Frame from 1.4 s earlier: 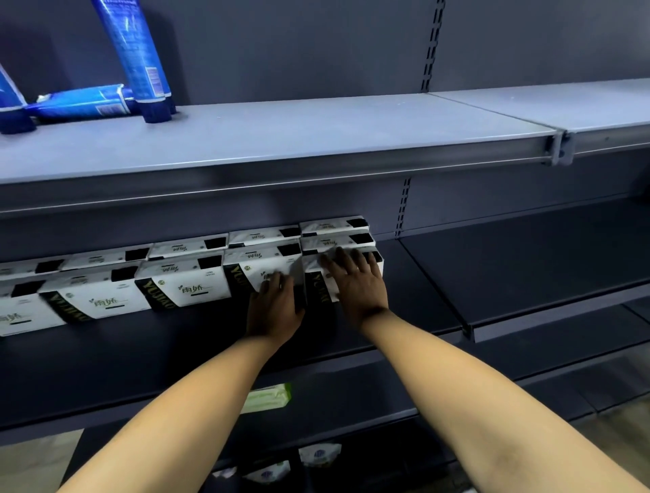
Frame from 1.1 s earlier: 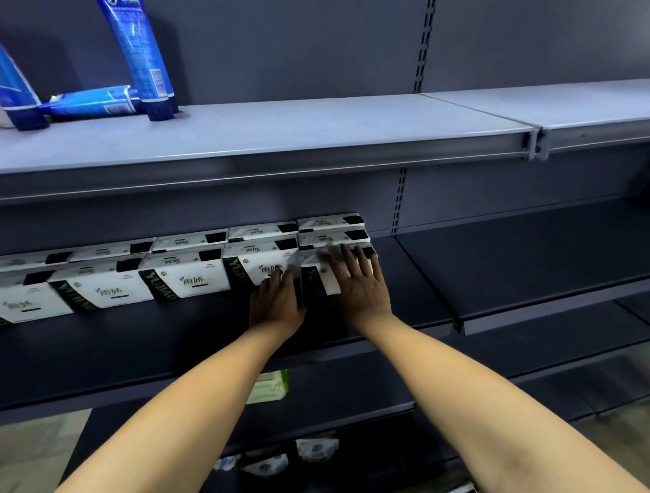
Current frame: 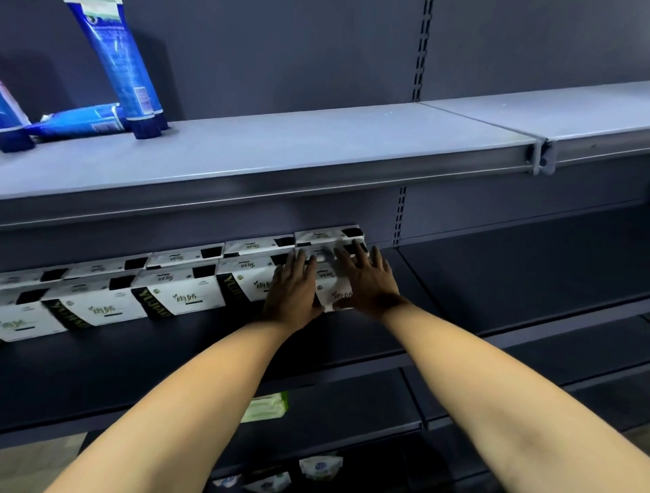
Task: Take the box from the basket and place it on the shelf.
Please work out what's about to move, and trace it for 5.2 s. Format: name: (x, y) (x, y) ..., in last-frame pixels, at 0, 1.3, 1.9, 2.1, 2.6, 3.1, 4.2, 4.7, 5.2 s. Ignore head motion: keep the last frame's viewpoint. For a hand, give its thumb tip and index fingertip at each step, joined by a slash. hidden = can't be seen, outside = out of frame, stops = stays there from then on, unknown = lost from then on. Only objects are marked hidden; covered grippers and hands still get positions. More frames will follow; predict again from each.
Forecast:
left hand: (328, 302)/(313, 250) (321, 314)/(288, 250) (311, 316)/(278, 251) (306, 319)/(279, 252) (299, 353)/(292, 309) outside outside outside outside
right hand: (334, 306)/(336, 245) (316, 306)/(313, 241) (314, 307)/(307, 246) (313, 308)/(307, 246) (306, 341)/(321, 289) outside outside outside outside

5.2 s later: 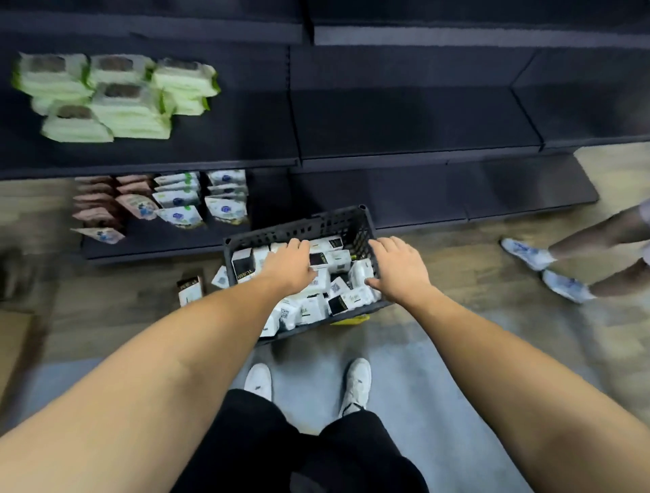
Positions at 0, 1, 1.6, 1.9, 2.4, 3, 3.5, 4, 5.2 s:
white and black tissue box: (351, 300) (349, 300) (339, 285) (331, 255) (294, 247) (200, 239) (96, 229) (37, 73) outside
left hand: (311, 267)/(305, 246) (325, 299)/(319, 286) (315, 289)/(309, 277) (302, 272)/(296, 260) (271, 270)/(259, 251) (163, 272)/(150, 251) (44, 263)/(41, 233) outside outside
right hand: (364, 280)/(372, 242) (354, 303)/(349, 287) (346, 292)/(349, 276) (338, 266)/(343, 247) (309, 254)/(309, 236) (218, 248)/(219, 227) (121, 242)/(125, 216) (99, 130)/(85, 94) outside

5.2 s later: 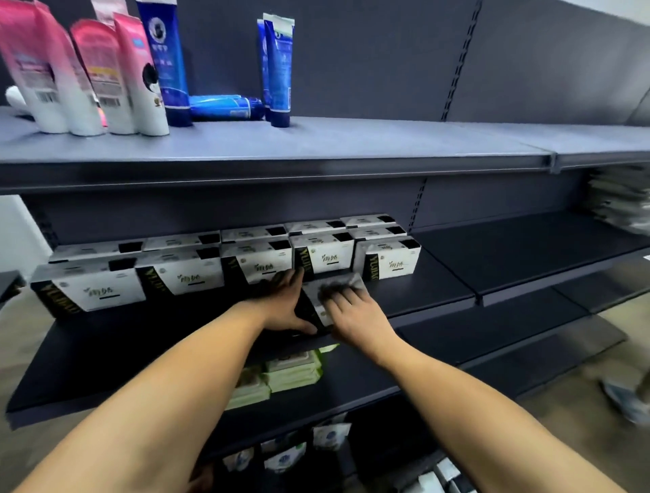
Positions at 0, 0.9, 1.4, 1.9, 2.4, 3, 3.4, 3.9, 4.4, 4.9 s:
white and black tissue box: (333, 297) (333, 282) (334, 283) (329, 278) (329, 267) (330, 268) stops
left hand: (316, 328)/(299, 264) (332, 298)/(318, 263) (314, 307)/(295, 256) (300, 305)/(276, 266) (302, 298)/(284, 262) (302, 295)/(286, 274) (321, 311)/(312, 289) (382, 383)/(373, 356) outside outside
right hand: (337, 319)/(329, 299) (347, 289)/(341, 262) (342, 317)/(325, 282) (330, 292)/(313, 261) (329, 275)/(312, 243) (326, 285)/(324, 243) (338, 310)/(345, 279) (398, 387)/(406, 358) outside outside

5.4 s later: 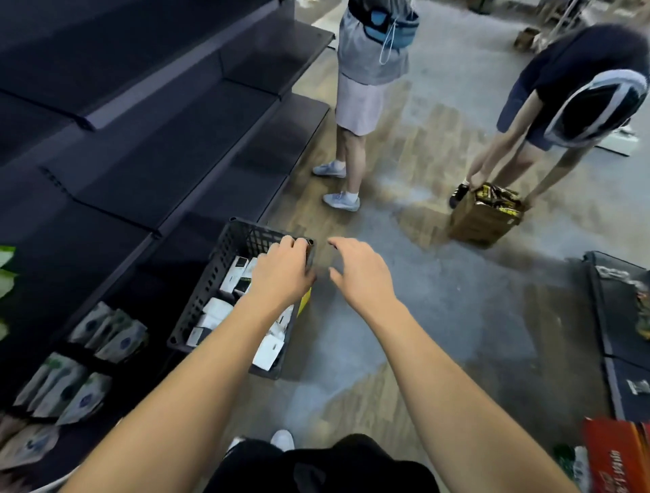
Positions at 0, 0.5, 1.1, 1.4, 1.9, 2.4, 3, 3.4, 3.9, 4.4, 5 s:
white and black tissue box: (268, 352) (268, 352) (268, 352) (268, 352) (268, 352) (268, 352) (268, 352) (261, 350) (208, 309) (175, 282) (19, 386)
left hand: (313, 264)/(302, 252) (294, 243)/(279, 236) (238, 301)/(219, 302) (222, 316)/(203, 317) (215, 348)/(201, 356) (248, 334)/(233, 344) (256, 374)/(241, 380) (251, 380)/(235, 384) (200, 347)/(179, 346) (156, 331)/(127, 328) outside
right hand: (335, 268)/(331, 241) (334, 234)/(322, 213) (284, 256)/(264, 237) (261, 275)/(236, 255) (252, 313)/(223, 293) (280, 322)/(249, 309) (282, 367)/(251, 352) (272, 354)/(251, 347) (222, 319)/(194, 299) (196, 292)/(161, 270) (66, 393)/outside

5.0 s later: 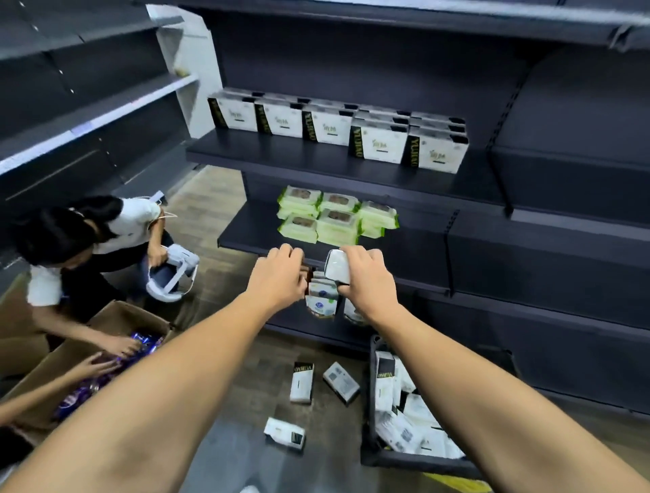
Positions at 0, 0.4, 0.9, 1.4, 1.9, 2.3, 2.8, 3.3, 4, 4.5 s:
white and black tissue box: (340, 266) (298, 222) (314, 154) (325, 136) (318, 137) (310, 140) (301, 128) stops
left hand: (304, 275)/(299, 258) (270, 236)/(268, 220) (289, 187)/(288, 170) (297, 165)/(295, 150) (304, 157)/(300, 138) (296, 150)/(305, 123) (289, 143)/(291, 114) (295, 146)/(295, 117) (305, 140)/(303, 115) (303, 142)/(304, 113)
right hand: (339, 288)/(343, 254) (299, 243)/(305, 207) (315, 180)/(322, 144) (324, 157)/(330, 124) (319, 156)/(324, 127) (309, 156)/(311, 125) (312, 152)/(317, 121) (316, 147)/(322, 124) (319, 153)/(324, 118) (311, 149)/(319, 122)

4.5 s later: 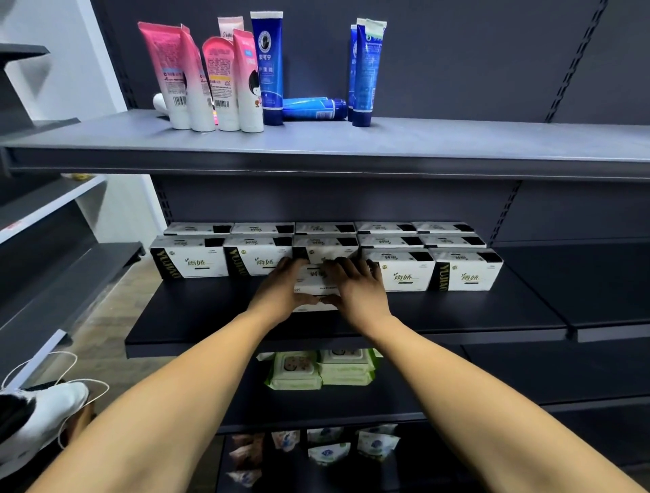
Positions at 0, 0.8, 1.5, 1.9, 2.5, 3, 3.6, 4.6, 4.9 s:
white and black tissue box: (317, 286) (329, 259) (310, 288) (315, 296) (318, 284) (328, 269) (328, 270) (334, 273) (334, 273)
left hand: (317, 300)/(306, 258) (324, 287)/(308, 262) (309, 299)/(298, 265) (279, 316)/(260, 290) (272, 287)/(269, 279) (282, 281)/(278, 276) (284, 286)/(280, 278) (462, 450)/(460, 411) outside
right hand: (327, 305)/(331, 267) (334, 283)/(365, 230) (326, 300)/(310, 260) (322, 314)/(305, 275) (320, 291)/(300, 255) (330, 279)/(309, 246) (327, 282)/(327, 240) (503, 479)/(541, 448) outside

